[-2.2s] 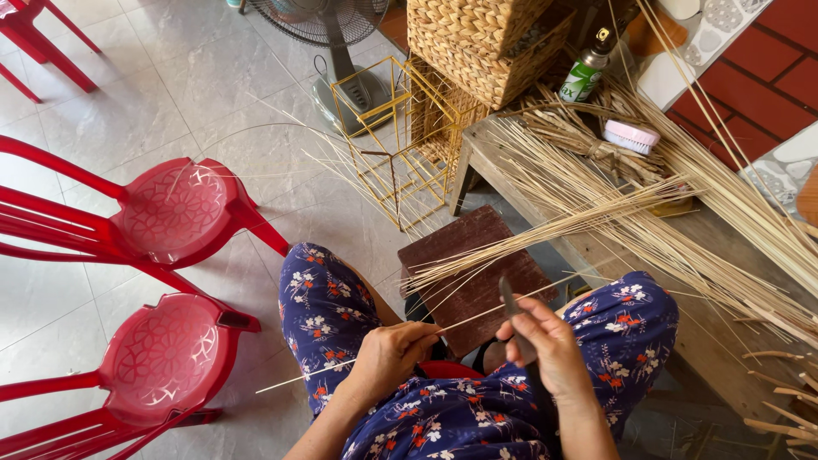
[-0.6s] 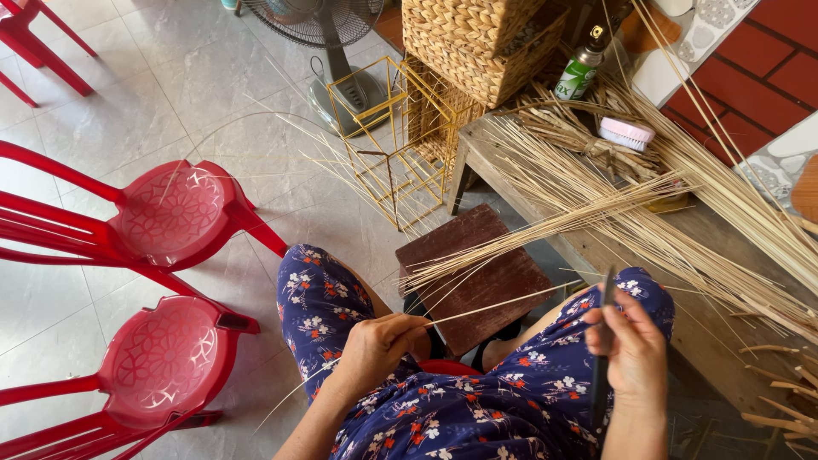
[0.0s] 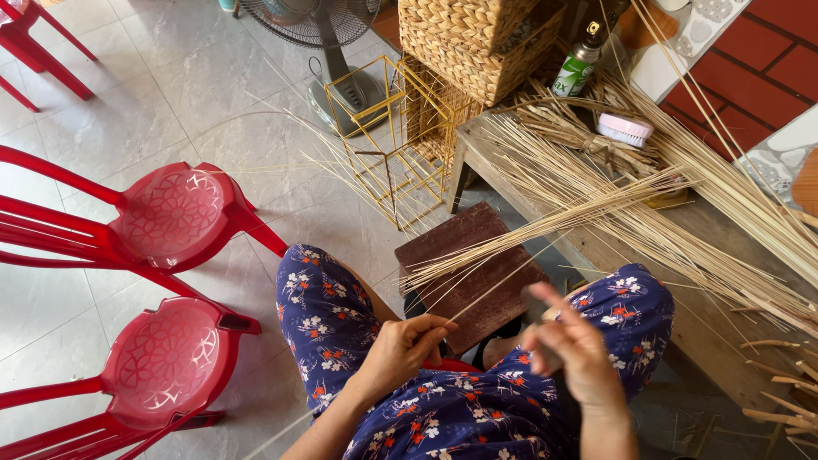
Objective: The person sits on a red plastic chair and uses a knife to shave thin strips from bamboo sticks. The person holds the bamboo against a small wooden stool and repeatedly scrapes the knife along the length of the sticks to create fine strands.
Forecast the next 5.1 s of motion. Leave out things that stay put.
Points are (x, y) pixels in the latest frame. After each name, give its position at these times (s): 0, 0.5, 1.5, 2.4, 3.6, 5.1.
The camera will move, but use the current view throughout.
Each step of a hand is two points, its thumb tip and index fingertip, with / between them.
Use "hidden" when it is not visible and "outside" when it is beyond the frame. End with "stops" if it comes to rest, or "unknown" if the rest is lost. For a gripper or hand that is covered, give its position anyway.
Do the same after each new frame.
black-handled knife: (550, 351) (547, 345) (534, 344) (620, 352) (576, 345) (610, 283)
thin bamboo strip: (435, 330) (421, 350) (425, 339) (426, 343) (421, 354) hidden
left hand: (443, 329)/(454, 328) (449, 346)/(457, 347) (440, 336)/(447, 338) (417, 349)/(427, 349) (425, 354)/(431, 354) (393, 215)/(400, 213)
right hand: (548, 326)/(542, 291) (543, 317)/(532, 301) (527, 316)/(512, 301) (633, 320)/(629, 295) (577, 318)/(566, 302) (628, 243)/(618, 231)

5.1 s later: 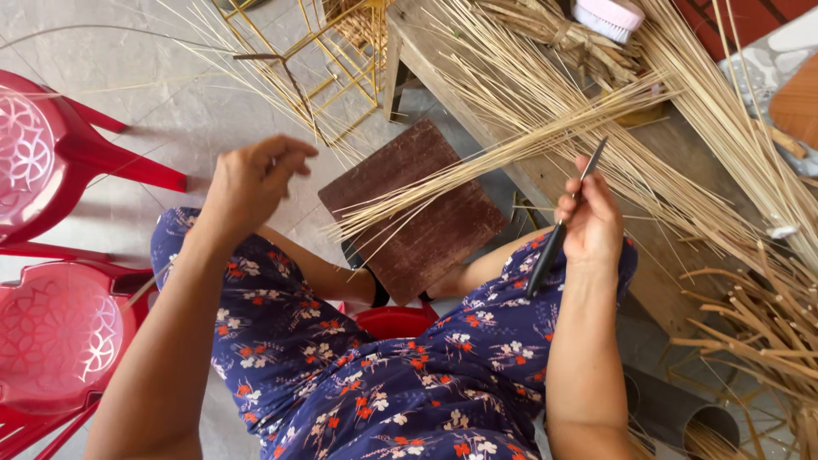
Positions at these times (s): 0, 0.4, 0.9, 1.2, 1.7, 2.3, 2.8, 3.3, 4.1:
black-handled knife: (565, 220) (543, 220) (537, 217) (537, 220) (535, 219) stops
loose bunch of thin bamboo strands: (258, 79) (260, 70) (246, 80) (244, 106) (251, 122) stops
left hand: (297, 158)/(307, 152) (296, 60)/(303, 63) (277, 54)/(288, 56) (281, 106)/(286, 110) outside (299, 22)/(304, 19) (323, 60)/(311, 48) (327, 76)/(322, 78) (316, 70)/(317, 49)
right hand: (591, 174)/(581, 158) (555, 180)/(545, 167) (546, 179)/(537, 167) (547, 179)/(536, 169) (544, 182)/(534, 170) (541, 182)/(531, 171) stops

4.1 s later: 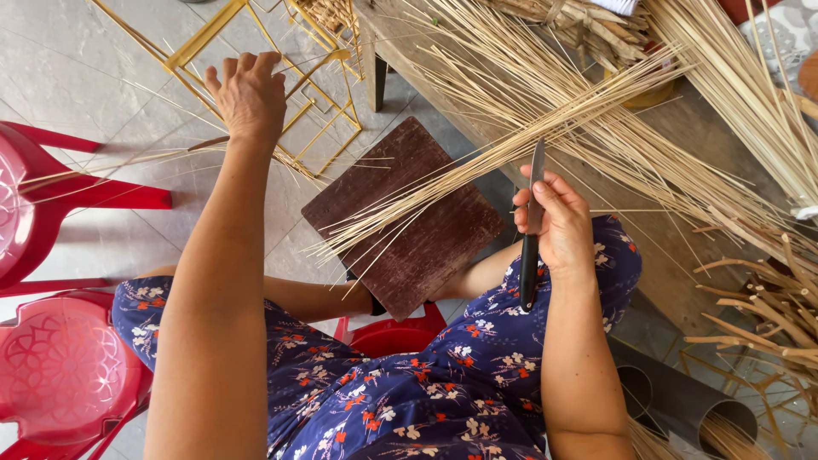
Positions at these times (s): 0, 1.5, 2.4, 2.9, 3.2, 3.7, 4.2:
black-handled knife: (532, 226) (536, 226) (473, 263) (489, 249) (537, 236) (428, 333) (523, 296)
thin bamboo strip: hidden hidden (407, 243) (396, 274) (387, 293) (387, 301) (392, 318)
left hand: (282, 72)/(280, 49) (433, 146)/(435, 140) (403, 250)/(402, 241) (370, 298)/(371, 289) (324, 338)/(326, 330) (358, 328)/(362, 317) (327, 358)/(329, 349)
right hand: (538, 183)/(526, 171) (546, 184)/(532, 172) (465, 241)/(451, 207) (482, 219)/(472, 206) (553, 200)/(547, 183) (409, 312)/(394, 283) (528, 265)/(516, 245)

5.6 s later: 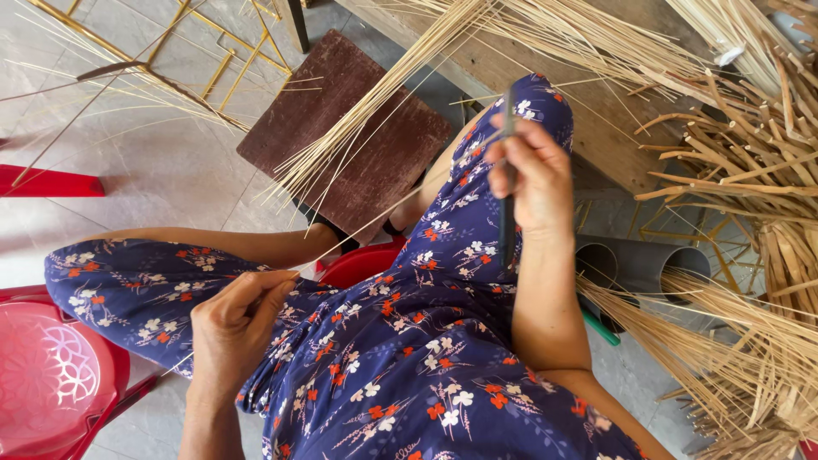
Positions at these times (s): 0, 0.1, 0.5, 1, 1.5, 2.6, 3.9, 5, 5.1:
black-handled knife: (507, 176) (531, 167) (404, 241) (404, 236) (486, 189) (474, 195) (460, 211) (506, 202) (521, 195)
thin bamboo strip: (348, 238) (331, 228) (350, 218) (359, 221) (357, 231) (362, 230) (366, 229) (369, 244) (362, 246)
left hand: (286, 285)/(284, 273) (272, 282)/(271, 269) (305, 267)/(303, 255) (310, 269)/(309, 255) (286, 288)/(286, 278) (292, 293)/(297, 283) (296, 288)/(299, 279) (294, 302)/(295, 292) (284, 303)/(285, 292)
right hand: (515, 138)/(503, 119) (537, 129)/(530, 101) (385, 224)/(366, 202) (387, 218)/(369, 200) (489, 156)/(474, 138) (471, 171)/(458, 153) (454, 186)/(440, 162) (508, 171)/(496, 148) (528, 162)/(516, 139)

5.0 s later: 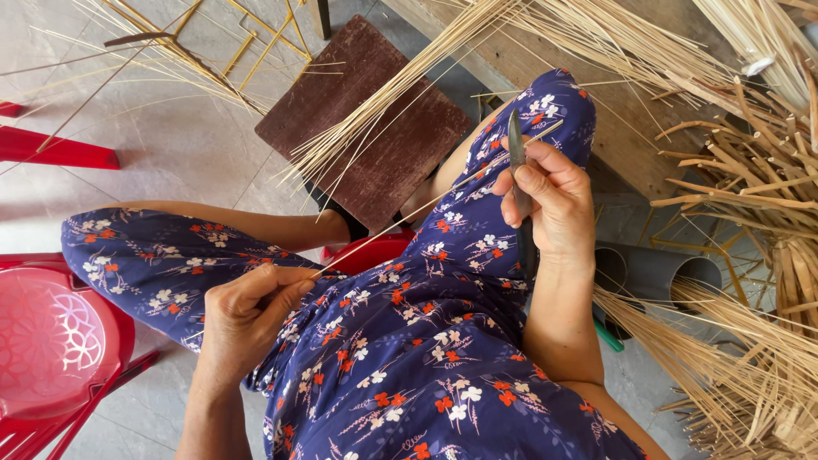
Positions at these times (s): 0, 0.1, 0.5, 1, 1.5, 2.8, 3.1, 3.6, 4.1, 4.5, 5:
black-handled knife: (523, 198) (539, 192) (496, 224) (462, 216) (517, 197) (476, 206) (533, 187) (434, 241) (437, 232) (440, 234) (459, 219)
thin bamboo strip: (383, 231) (377, 233) (358, 213) (376, 220) (371, 227) (396, 204) (384, 220) (394, 214) (397, 211) (398, 212) (392, 220)
left hand: (306, 284)/(308, 274) (296, 284)/(298, 274) (294, 272)/(297, 264) (302, 276)/(304, 268) (290, 282)/(293, 272) (316, 263)/(316, 257) (304, 273)/(307, 267) (325, 266)/(327, 258) (326, 269)/(328, 260) (330, 273)/(333, 264) (322, 276)/(324, 269)
right hand: (527, 167)/(517, 144) (549, 159)/(538, 136) (491, 203)/(478, 158) (453, 192)/(437, 170) (515, 165)/(501, 145) (469, 181)/(457, 156) (538, 156)/(531, 130) (421, 227)/(402, 192) (423, 214)/(407, 190) (427, 214)/(411, 188) (450, 195)/(433, 175)

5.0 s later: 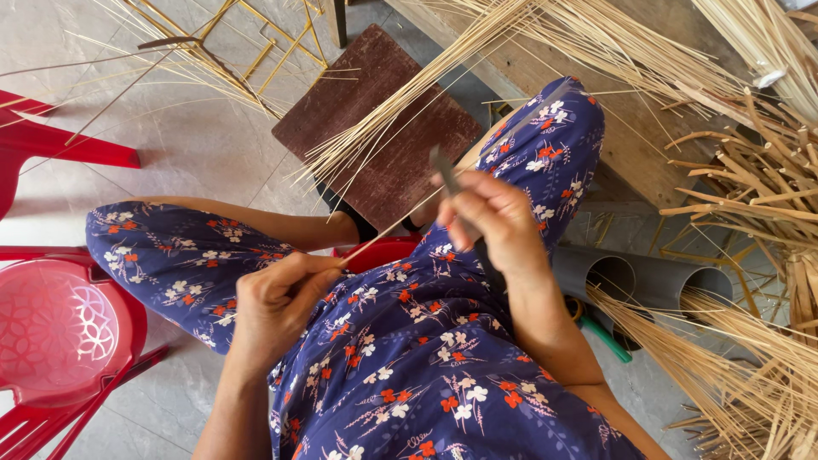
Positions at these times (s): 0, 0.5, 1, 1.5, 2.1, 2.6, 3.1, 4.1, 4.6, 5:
black-handled knife: (468, 220) (468, 225) (528, 201) (549, 195) (437, 268) (463, 217) (438, 233) (428, 235) (475, 210) (573, 183)
thin bamboo strip: (403, 218) (395, 222) (385, 233) (349, 176) (256, 232) (417, 178) (389, 197) (393, 216) (392, 217) (369, 229)
left hand: (333, 270)/(336, 264) (324, 274)/(326, 266) (308, 282)/(311, 272) (296, 250)/(299, 238) (300, 222)/(297, 216) (365, 261)/(373, 237) (348, 238)/(358, 230) (350, 256)/(358, 247) (332, 267)/(341, 256) (306, 276)/(316, 269)
right hand: (460, 196)/(444, 176) (459, 203)/(444, 179) (534, 172)/(526, 150) (558, 160)/(558, 120) (425, 262)/(394, 218) (454, 196)/(440, 162) (424, 215)/(406, 174) (416, 221)/(399, 195) (467, 184)/(451, 164) (594, 146)/(591, 116)

